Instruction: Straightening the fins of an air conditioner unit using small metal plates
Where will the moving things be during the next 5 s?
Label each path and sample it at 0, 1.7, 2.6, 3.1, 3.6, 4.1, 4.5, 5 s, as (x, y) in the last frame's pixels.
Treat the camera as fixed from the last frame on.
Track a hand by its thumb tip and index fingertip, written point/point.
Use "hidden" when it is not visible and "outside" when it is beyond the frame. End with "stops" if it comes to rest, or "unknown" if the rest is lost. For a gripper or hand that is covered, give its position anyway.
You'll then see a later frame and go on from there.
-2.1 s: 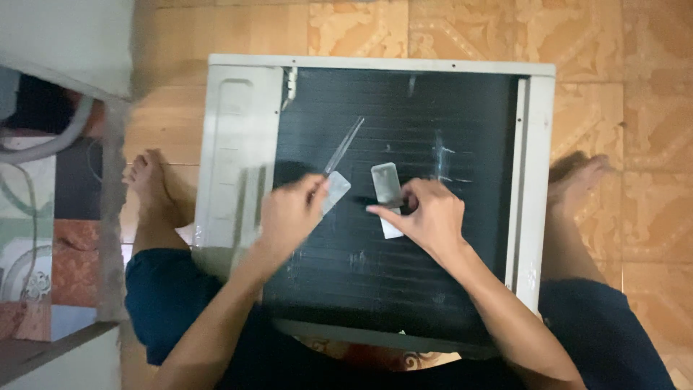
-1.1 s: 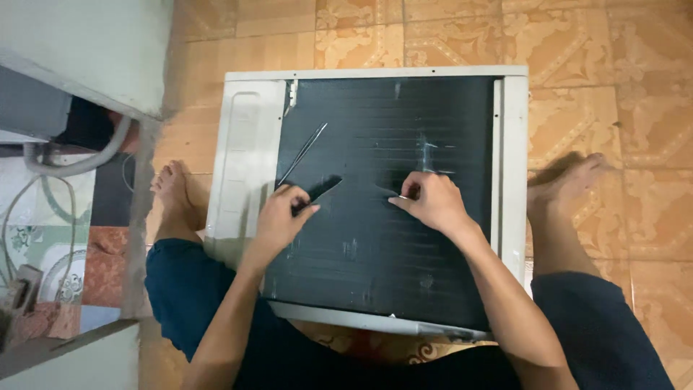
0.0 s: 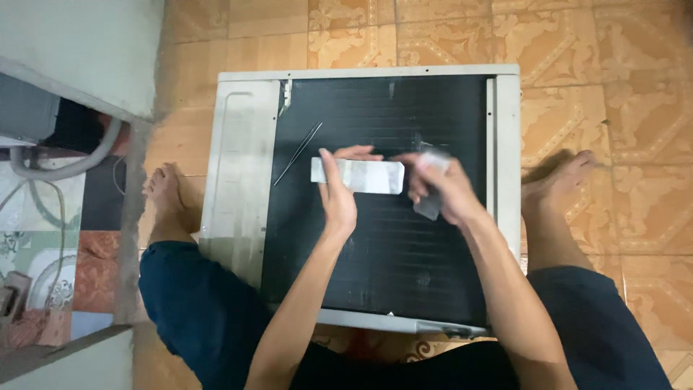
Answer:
plain grey metal plate: (357, 175) (293, 170) (409, 123) (417, 118) (424, 114) (422, 113) stops
metal plate with white label: (431, 185) hidden (570, 126) (502, 130) (472, 119) (470, 112) (469, 111) (449, 99)
left hand: (317, 151)/(369, 149) (292, 155)/(307, 138) (419, 115)/(421, 117) (426, 115)/(424, 120) (429, 117)/(421, 123) (429, 114)/(419, 121) stops
right hand: (418, 167)/(404, 160) outside (541, 116)/(541, 116) (478, 139)/(481, 124) (452, 127)/(457, 130) (452, 120)/(455, 136) (452, 118)/(455, 134) (440, 114)/(447, 96)

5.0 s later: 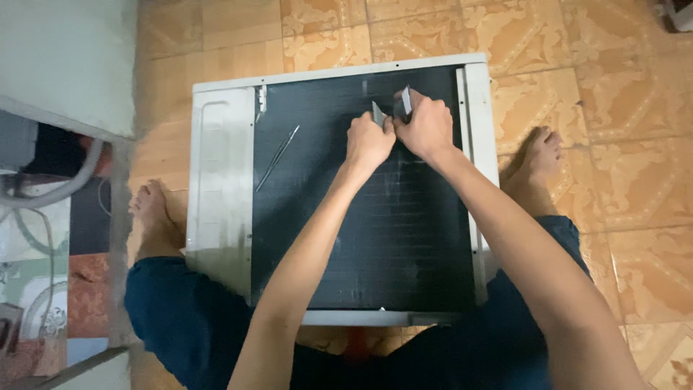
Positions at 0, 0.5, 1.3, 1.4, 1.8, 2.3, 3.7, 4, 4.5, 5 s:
metal plate with white label: (404, 104) (404, 108) (419, 110) (420, 112) (424, 116) (426, 107) (415, 114) (425, 117) (422, 115) (409, 117)
left hand: (388, 122)/(376, 126) (390, 122)/(380, 126) (391, 120)/(384, 126) (390, 120)/(385, 126) (389, 118)/(379, 123) (390, 121)/(378, 126) (392, 124)/(384, 128) (392, 124)/(383, 128) (392, 127)/(385, 133) (393, 133)/(387, 139)
right hand: (396, 119)/(401, 101) (397, 113)/(403, 119) (395, 119)/(411, 111) (400, 118)/(412, 111) (411, 115)/(410, 113) (417, 109)/(413, 108) (405, 125)/(400, 125) (415, 122)/(407, 119) (409, 122)/(406, 121) (398, 125)/(399, 124)

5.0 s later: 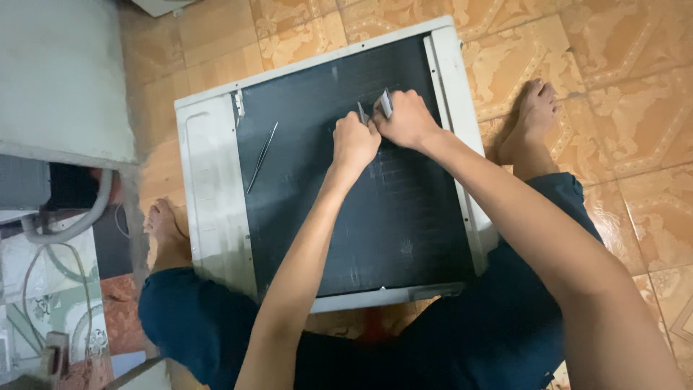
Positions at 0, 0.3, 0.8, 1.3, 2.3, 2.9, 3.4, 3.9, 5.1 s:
plain grey metal plate: (363, 114) (365, 117) (364, 119) (363, 122) (365, 116) (365, 118) (368, 127) (370, 126) (371, 138)
metal plate with white label: (383, 105) (386, 105) (389, 108) (391, 115) (400, 111) (399, 113) (393, 116) (403, 124) (390, 128)
left hand: (369, 124)/(366, 131) (372, 125)/(366, 132) (371, 124)/(364, 132) (369, 125)/(363, 133) (373, 122)/(367, 130) (369, 123)/(365, 131) (375, 132)/(371, 142) (375, 133)/(371, 142) (376, 142)/(375, 156)
right hand: (373, 116)/(375, 115) (370, 120)/(382, 112) (371, 123)/(387, 118) (373, 128)/(388, 123) (382, 125)/(380, 116) (384, 125)/(380, 121) (373, 131)/(386, 126) (386, 134)/(383, 137) (387, 141)/(383, 142)

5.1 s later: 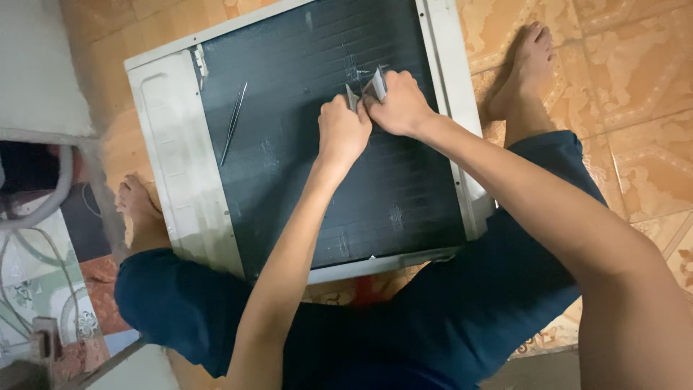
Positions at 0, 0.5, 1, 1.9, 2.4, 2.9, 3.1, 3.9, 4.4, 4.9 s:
plain grey metal plate: (353, 99) (355, 96) (329, 100) (330, 86) (335, 79) (343, 70) stops
metal plate with white label: (375, 86) (398, 67) (398, 87) (391, 79) (385, 78) (379, 65) (383, 62) (386, 60) stops
left hand: (359, 103)/(359, 120) (360, 103)/(360, 117) (344, 87)/(337, 103) (334, 76)/(337, 78) (342, 76)/(342, 78) (346, 74)/(348, 90) (345, 73)/(345, 90) (348, 75)/(339, 90) stops
right hand: (372, 101)/(367, 102) (391, 76)/(384, 77) (380, 109)/(373, 90) (375, 97)/(369, 78) (370, 100)/(364, 82) (363, 87)/(371, 85) (362, 83)/(370, 77) (379, 76)/(378, 69) (375, 77)/(381, 77) (376, 75)/(374, 68)

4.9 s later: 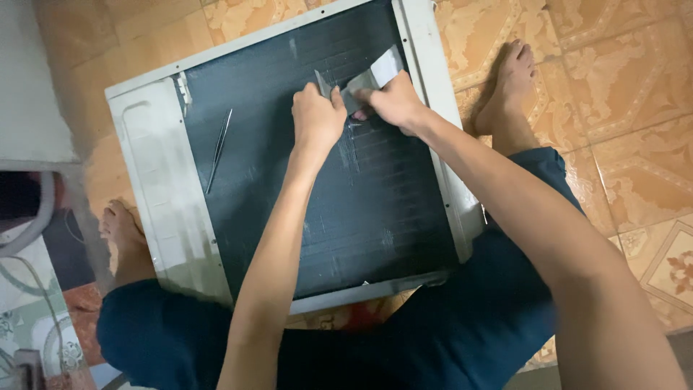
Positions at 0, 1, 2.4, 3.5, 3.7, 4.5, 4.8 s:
plain grey metal plate: (326, 87) (330, 88) (317, 107) (311, 78) (312, 76) (313, 57) (314, 55)
metal plate with white label: (371, 79) (375, 77) (371, 99) (374, 85) stops
left hand: (335, 90)/(327, 103) (338, 97)/(332, 109) (324, 101)/(322, 119) (316, 69)/(321, 92) (316, 67)/(322, 92) (322, 62)/(321, 78) (322, 60)/(319, 74)
right hand: (361, 94)/(359, 87) (365, 94)/(362, 86) (355, 109)/(361, 102) (361, 102)/(357, 86) (361, 100)/(354, 89) (360, 94)/(354, 86) (364, 96)/(361, 89)

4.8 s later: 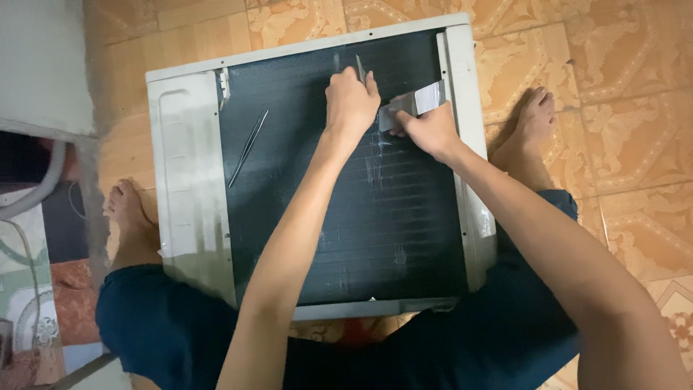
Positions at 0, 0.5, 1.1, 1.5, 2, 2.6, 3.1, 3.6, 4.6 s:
plain grey metal plate: (361, 71) (366, 73) (367, 72) (370, 78) (368, 83) (369, 81) (370, 78) (372, 89) (382, 138)
metal plate with white label: (412, 106) (407, 103) (399, 91) (402, 89) (411, 91) (402, 90) (421, 84) (432, 81) (422, 97)
left hand: (369, 77)/(362, 90) (370, 84)/(364, 91) (369, 87)/(364, 90) (371, 88)/(367, 93) (370, 91)/(365, 97) (370, 90)/(365, 94) (371, 90)/(366, 94) (371, 100)/(370, 105) (385, 154)/(381, 154)
right hand: (401, 116)/(399, 110) (395, 113)/(392, 106) (385, 108)/(395, 109) (384, 104)/(389, 107) (398, 100)/(401, 99) (387, 101)/(390, 104) (403, 92)/(404, 84) (408, 94)/(418, 76) (405, 102)/(409, 101)

